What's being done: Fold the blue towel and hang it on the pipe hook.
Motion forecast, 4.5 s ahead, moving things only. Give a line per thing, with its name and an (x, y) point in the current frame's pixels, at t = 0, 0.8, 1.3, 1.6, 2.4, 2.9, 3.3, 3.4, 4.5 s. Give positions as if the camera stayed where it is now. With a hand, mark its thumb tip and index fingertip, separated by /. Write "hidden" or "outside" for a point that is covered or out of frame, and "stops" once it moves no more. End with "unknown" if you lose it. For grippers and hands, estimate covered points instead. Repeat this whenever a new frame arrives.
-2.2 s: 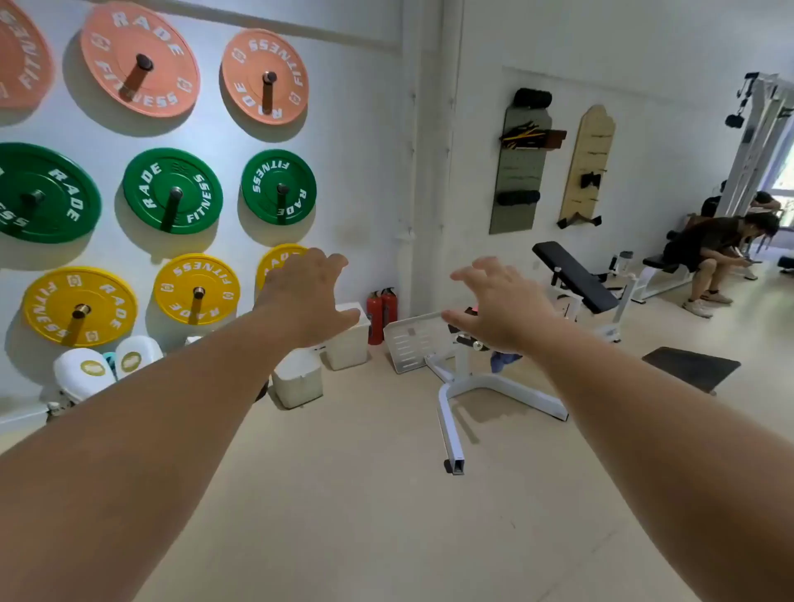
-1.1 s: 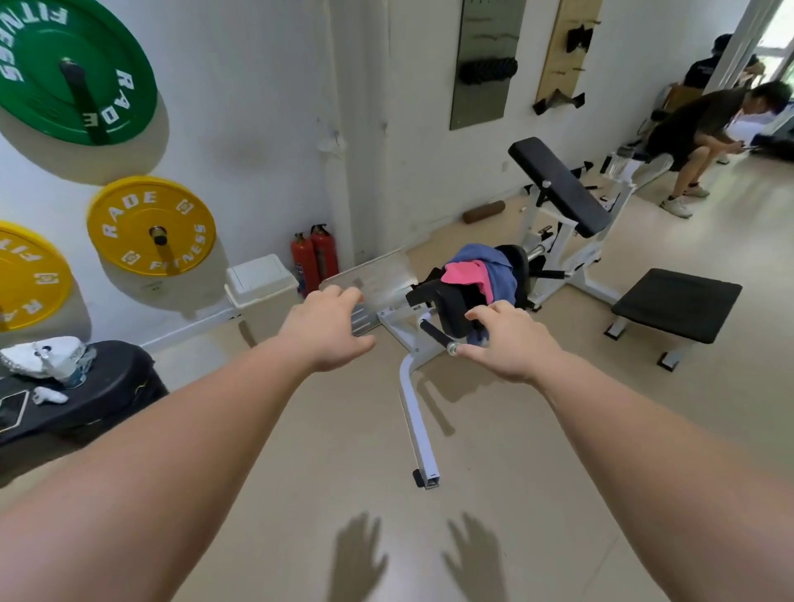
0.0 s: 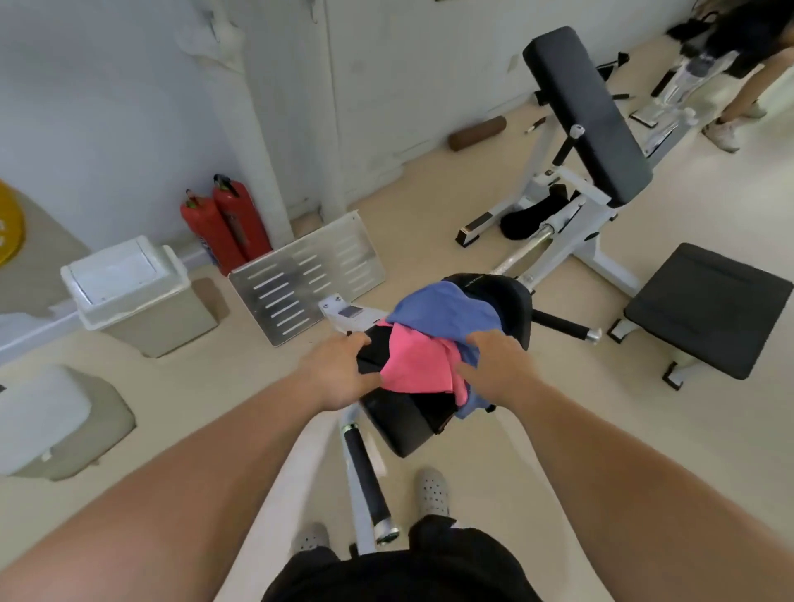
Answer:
blue towel: (447, 317) (449, 324) (472, 303) (437, 300) (271, 378) (246, 417) (279, 385) (297, 390) (317, 410)
left hand: (386, 376)/(367, 339) (443, 350)/(416, 324) (428, 250)/(434, 251) (402, 220)/(411, 231) (168, 376)/(159, 347) (152, 375)/(157, 390) (148, 425)/(161, 375) (184, 410)/(184, 357) (245, 383)/(243, 316)
right hand: (457, 380)/(467, 354) (467, 301)/(458, 304) (447, 244)/(448, 253) (447, 265)/(441, 264) (249, 340)/(267, 358) (276, 364)/(273, 377) (335, 335)/(311, 328) (323, 344)/(295, 345) (270, 364)/(287, 366)

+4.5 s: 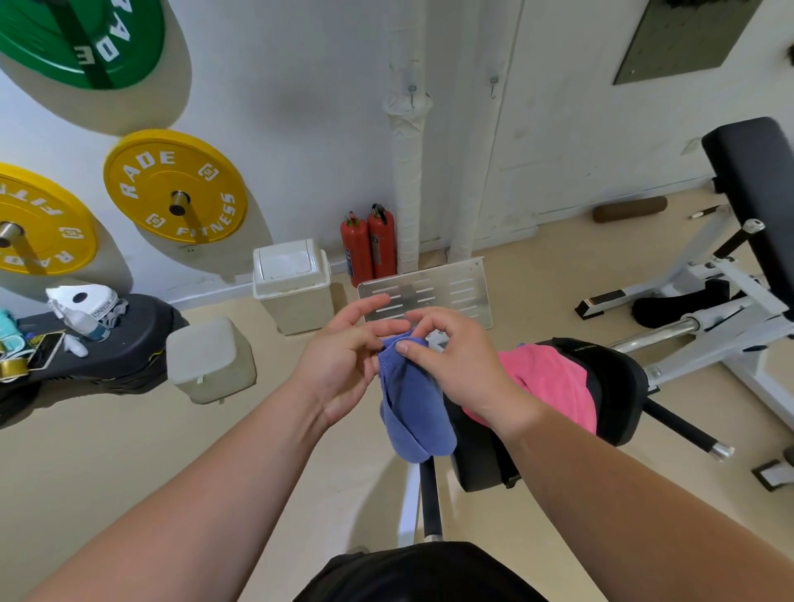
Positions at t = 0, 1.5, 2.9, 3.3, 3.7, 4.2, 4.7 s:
blue towel: (412, 400) (397, 378) (152, 321) (193, 265) (256, 192) (304, 148) (320, 128)
left hand: (378, 350)/(391, 303) (289, 321)/(314, 324) (130, 287)/(141, 290) (184, 228)/(192, 226) (229, 160)/(240, 169) (288, 140)/(295, 139) (305, 105)/(304, 108)
right hand: (398, 342)/(410, 347) (452, 365)/(463, 349) (178, 280)/(177, 282) (208, 239)/(186, 228) (271, 176)/(277, 174) (318, 100)/(317, 104) (337, 112)/(346, 99)

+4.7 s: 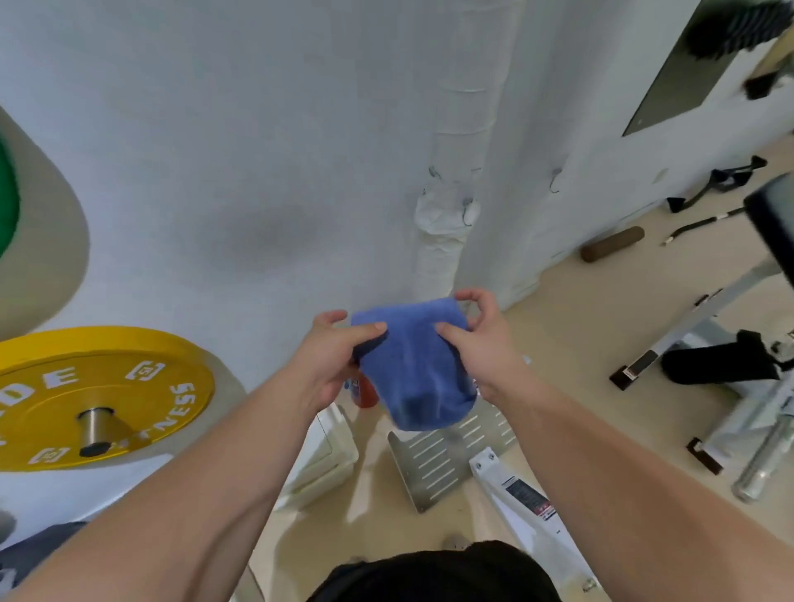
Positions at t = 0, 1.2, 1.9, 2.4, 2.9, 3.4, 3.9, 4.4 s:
blue towel: (416, 361) (446, 174) (511, 63) outside outside hidden hidden outside
left hand: (385, 329)/(363, 313) (431, 139)/(414, 136) (496, 28)/(500, 54) outside outside unknown
right hand: (442, 327)/(453, 299) (461, 164)/(466, 130) (550, 58)/(543, 56) outside outside unknown

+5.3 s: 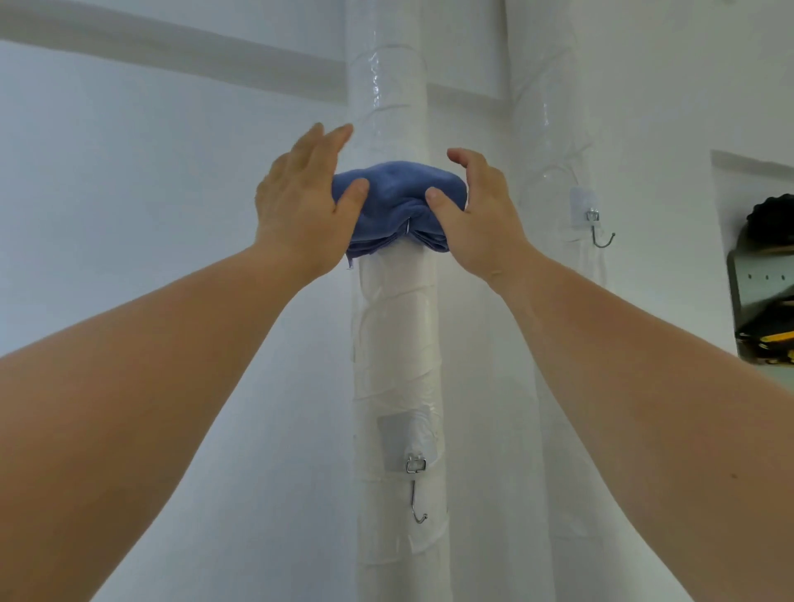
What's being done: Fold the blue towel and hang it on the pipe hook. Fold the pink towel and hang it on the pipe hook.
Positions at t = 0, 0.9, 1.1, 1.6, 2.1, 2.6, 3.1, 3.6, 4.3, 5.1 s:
left hand: (356, 180)/(343, 124) (286, 551)/(272, 476) outside unknown
right hand: (435, 190)/(452, 153) (373, 584)/(418, 501) outside unknown

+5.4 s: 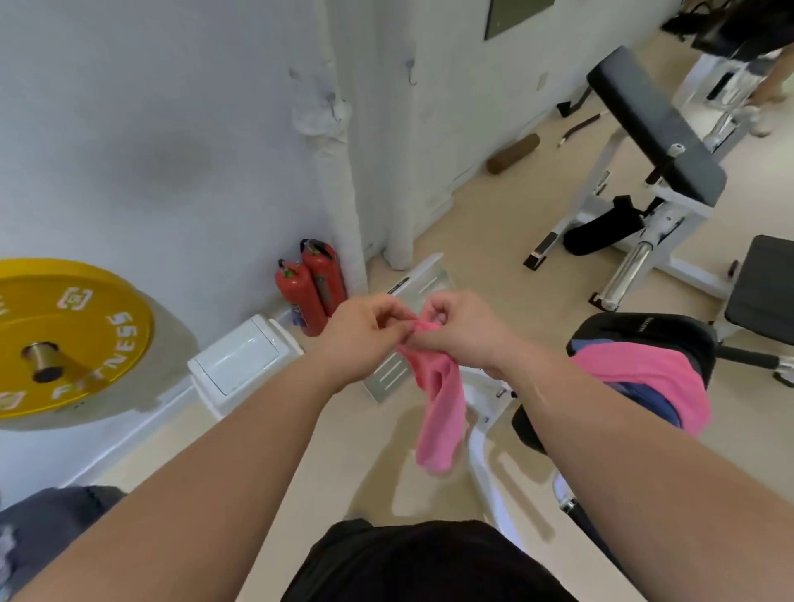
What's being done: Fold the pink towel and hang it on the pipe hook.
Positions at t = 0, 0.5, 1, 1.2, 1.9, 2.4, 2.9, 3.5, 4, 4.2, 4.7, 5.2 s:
pink towel: (437, 397) (356, 342) (382, 341) (399, 326) (395, 301) (401, 304) (392, 297) (358, 267) (386, 267) (394, 286) (393, 273) (398, 287)
left hand: (413, 325)/(416, 321) (267, 281)/(278, 287) (309, 296)/(309, 290) (396, 283)/(400, 286) (365, 247)/(366, 225) (380, 236)/(397, 244) (379, 235)/(390, 236) (257, 211)/(265, 216) (288, 245)/(296, 248) (321, 234)/(333, 234) (378, 222)/(383, 224) (342, 229)/(351, 237)
right hand: (408, 343)/(425, 334) (413, 342)/(424, 341) (418, 287)/(425, 295) (386, 275)/(394, 284) (409, 256)/(388, 246) (384, 245)/(407, 255) (393, 261)/(402, 260) (433, 235)/(453, 237) (456, 211)/(460, 205) (434, 216)/(435, 211) (403, 243)/(376, 239) (406, 233)/(401, 220)

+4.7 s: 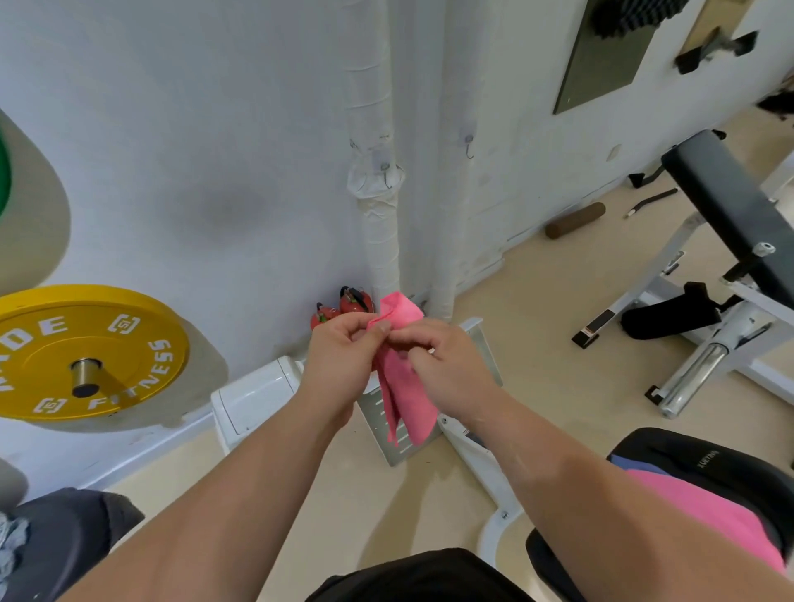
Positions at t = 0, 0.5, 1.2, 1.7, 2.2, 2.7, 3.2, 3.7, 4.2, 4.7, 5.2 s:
pink towel: (401, 372) (405, 385) (416, 367) (407, 379) (408, 358) (442, 337) (379, 275) (356, 227) (397, 157) (411, 72) (387, 75)
left hand: (387, 324)/(394, 326) (351, 324)/(358, 334) (368, 300)/(366, 305) (324, 340)/(331, 340) (410, 340)/(405, 335) (429, 320)/(435, 307) (367, 247)/(378, 253) (352, 215)/(361, 200) (375, 138)/(376, 126) (372, 80)/(385, 60) (372, 81)/(369, 72)
right hand: (410, 352)/(381, 344) (418, 336)/(415, 321) (444, 385)/(448, 381) (475, 369)/(475, 370) (422, 322)/(413, 332) (445, 317)/(446, 274) (387, 264)/(397, 262) (360, 237)/(375, 226) (417, 139)/(419, 135) (451, 55)/(438, 54) (402, 62)/(410, 28)

